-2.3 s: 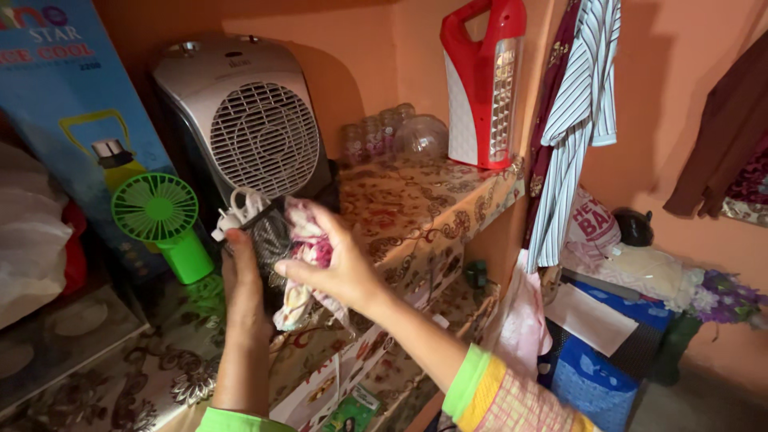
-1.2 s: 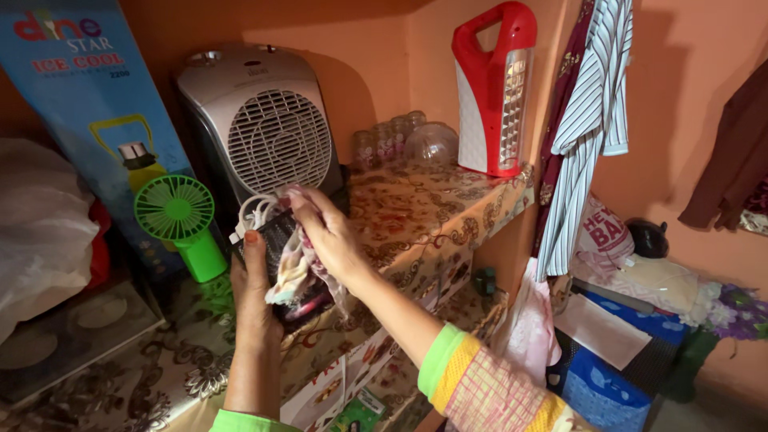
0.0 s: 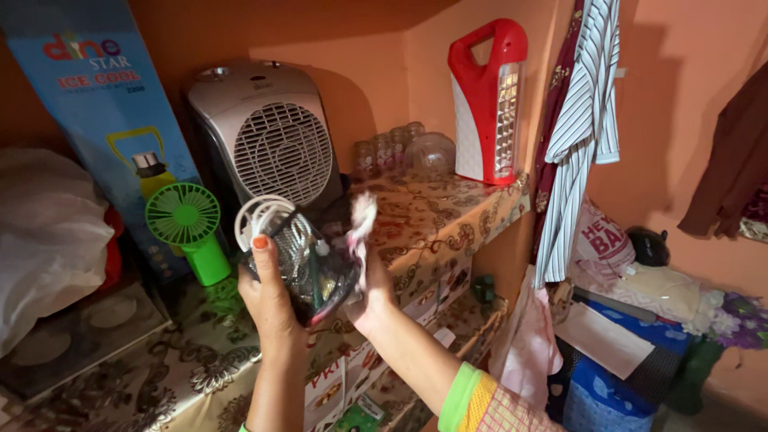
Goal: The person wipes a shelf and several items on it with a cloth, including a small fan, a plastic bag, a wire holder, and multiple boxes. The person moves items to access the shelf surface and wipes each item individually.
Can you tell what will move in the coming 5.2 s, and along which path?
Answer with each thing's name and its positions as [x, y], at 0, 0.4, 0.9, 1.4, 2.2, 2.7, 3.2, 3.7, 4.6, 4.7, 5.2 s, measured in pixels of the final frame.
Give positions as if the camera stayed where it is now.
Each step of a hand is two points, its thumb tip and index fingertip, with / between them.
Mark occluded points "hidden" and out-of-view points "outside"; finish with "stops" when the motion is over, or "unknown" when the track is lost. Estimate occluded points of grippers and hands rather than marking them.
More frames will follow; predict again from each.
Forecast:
black mesh holder with white cables: [302, 264] [268, 240] [269, 244] [311, 267] [207, 349] outside outside outside outside outside outside
pink and white patterned cloth: [360, 234] [354, 269] [366, 252] hidden hidden [75, 383] outside outside outside outside outside
left hand: [258, 242]/[267, 236] [282, 221]/[211, 235] [290, 221]/[223, 216] [285, 232]/[299, 226] [185, 329]/[155, 292] outside outside outside outside outside outside
right hand: [367, 240]/[346, 236] [354, 250]/[334, 249] [366, 240]/[377, 225] [334, 229]/[323, 210] [228, 274]/[209, 269] [57, 371]/[53, 349] outside outside outside outside outside

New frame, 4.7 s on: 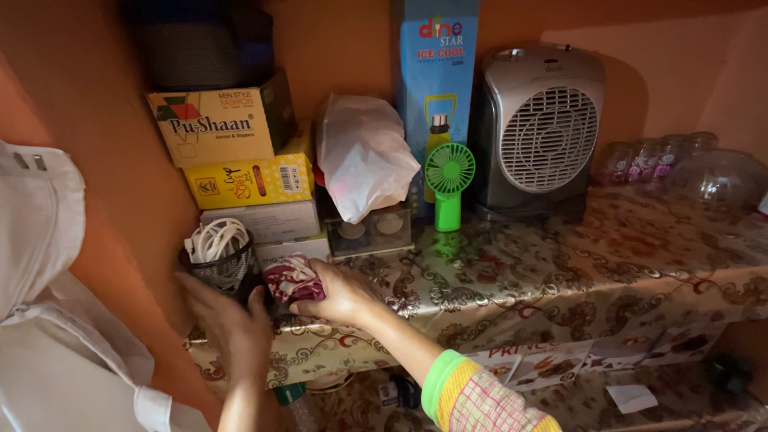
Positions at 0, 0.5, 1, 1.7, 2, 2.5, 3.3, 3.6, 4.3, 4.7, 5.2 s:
pink and white patterned cloth: [294, 280] [289, 293] [289, 298] [299, 292] [305, 298] [350, 339] outside outside outside outside outside
left hand: [262, 288]/[177, 275] [263, 299]/[172, 274] [257, 306]/[175, 278] [274, 296]/[246, 268] [291, 301]/[273, 275] [343, 346]/[326, 320] outside outside outside outside outside
right hand: [294, 312]/[309, 259] [299, 313]/[292, 272] [287, 325]/[301, 290] [318, 314]/[302, 292] [322, 307]/[301, 290] [344, 350]/[340, 332] outside outside outside outside outside

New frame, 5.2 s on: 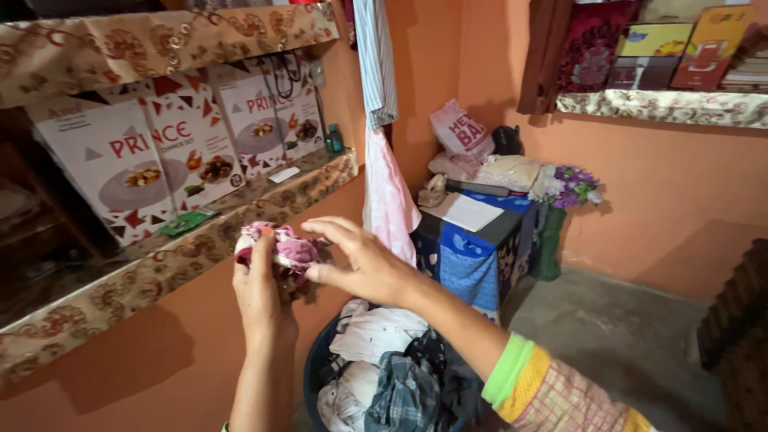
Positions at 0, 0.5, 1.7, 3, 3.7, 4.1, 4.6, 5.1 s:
pink and white patterned cloth: [281, 250] [408, 208] [624, 127] [734, 111] outside outside outside outside
left hand: [262, 236]/[268, 232] [394, 188]/[397, 190] [624, 117]/[626, 118] [729, 105]/[719, 114] [762, 49]/[761, 47] outside outside outside
right hand: [312, 275]/[305, 226] [449, 209]/[418, 209] [612, 156]/[634, 104] [740, 115]/[733, 82] outside outside outside outside

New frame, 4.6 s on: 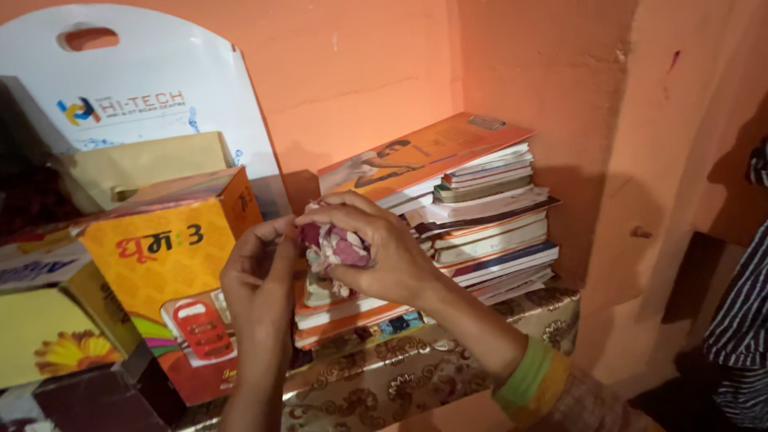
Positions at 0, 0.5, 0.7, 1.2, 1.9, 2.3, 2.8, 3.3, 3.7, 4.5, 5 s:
pink and white patterned cloth: [332, 245] [341, 234] [335, 242] [298, 213] [264, 244] [196, 246] [38, 301] outside [20, 281] [218, 252] [238, 289]
orange and red lantern box: [180, 288] [180, 288] [180, 288] [232, 305] [208, 317] [156, 329] [157, 342] [158, 341] [156, 332] [163, 292] [157, 295]
left hand: [290, 234]/[295, 227] [298, 235]/[296, 228] [263, 246]/[224, 229] [230, 272]/[107, 248] [126, 270]/[83, 261] [9, 316]/outside [5, 347]/outside [19, 369]/[7, 336] [29, 367]/[3, 312] [206, 313]/[36, 330] [220, 307]/[42, 320]
right hand: [332, 272]/[306, 221] [327, 248]/[318, 206] [309, 247]/[312, 219] [277, 205]/[283, 181] [236, 246]/[242, 234] [140, 253]/[153, 231] [60, 331]/[30, 270] outside [27, 286]/[13, 282] [212, 263]/[214, 236] [231, 295]/[235, 272]

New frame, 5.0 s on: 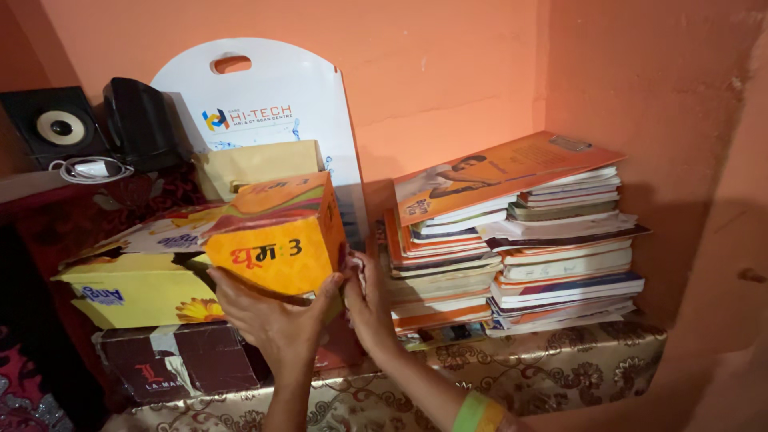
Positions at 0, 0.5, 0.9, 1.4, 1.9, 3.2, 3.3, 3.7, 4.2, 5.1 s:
pink and white patterned cloth: [352, 264] [357, 276] [338, 210] [353, 235] [371, 268] [404, 271] [404, 273] [395, 277] [316, 288] [354, 200]
orange and red lantern box: [282, 264] [288, 266] [279, 270] [293, 272] [314, 272] [330, 292] [333, 296] [331, 312] [293, 309] [316, 291]
left hand: [338, 278]/[210, 274] [326, 274]/[218, 279] [321, 279]/[218, 288] [311, 279]/[232, 279] [295, 272]/[259, 281] [263, 306]/[273, 289] [274, 313]/[274, 295] [272, 337]/[296, 336] [297, 347]/[282, 330] [318, 358]/[250, 355]
right hand: [346, 269]/[349, 248] [354, 282]/[353, 259] [336, 219]/[331, 210] [347, 271]/[347, 255] [352, 260]/[368, 234] [377, 255]/[392, 236] [377, 258]/[392, 237] [367, 277]/[395, 240] [262, 344]/[320, 255] [278, 242]/[274, 212]

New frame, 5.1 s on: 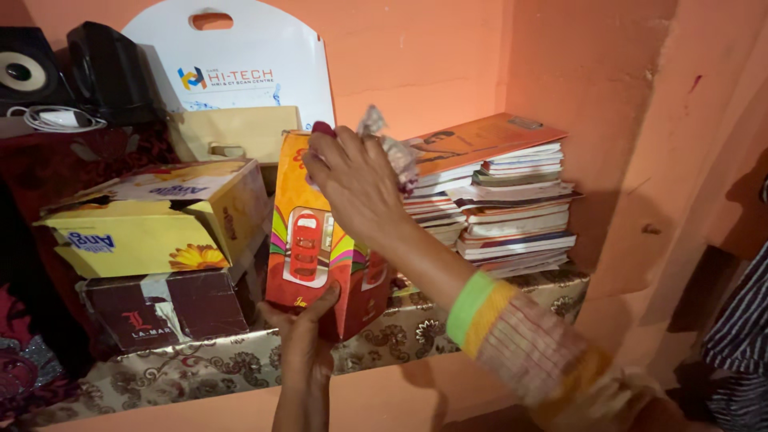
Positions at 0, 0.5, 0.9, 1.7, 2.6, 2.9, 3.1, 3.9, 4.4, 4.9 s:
pink and white patterned cloth: [382, 150] [327, 215] [336, 220] [401, 241] [417, 271] [393, 276] [370, 289] outside hidden hidden
orange and red lantern box: [326, 238] [341, 224] [350, 228] [337, 230] [350, 245] [318, 248] [287, 261] outside hidden hidden
left hand: [335, 287]/[262, 296] [251, 281]/[292, 270] [243, 286]/[284, 264] [312, 274]/[256, 292] [311, 298]/[263, 290] [272, 314]/[218, 304] [235, 343]/[164, 331] outside unknown
right hand: [318, 181]/[315, 156] [286, 265]/[292, 261] [289, 266]/[287, 251] [389, 234]/[410, 213] [385, 290]/[405, 240] [361, 303]/[372, 250] [331, 320]/[341, 273] outside/[73, 430] unknown

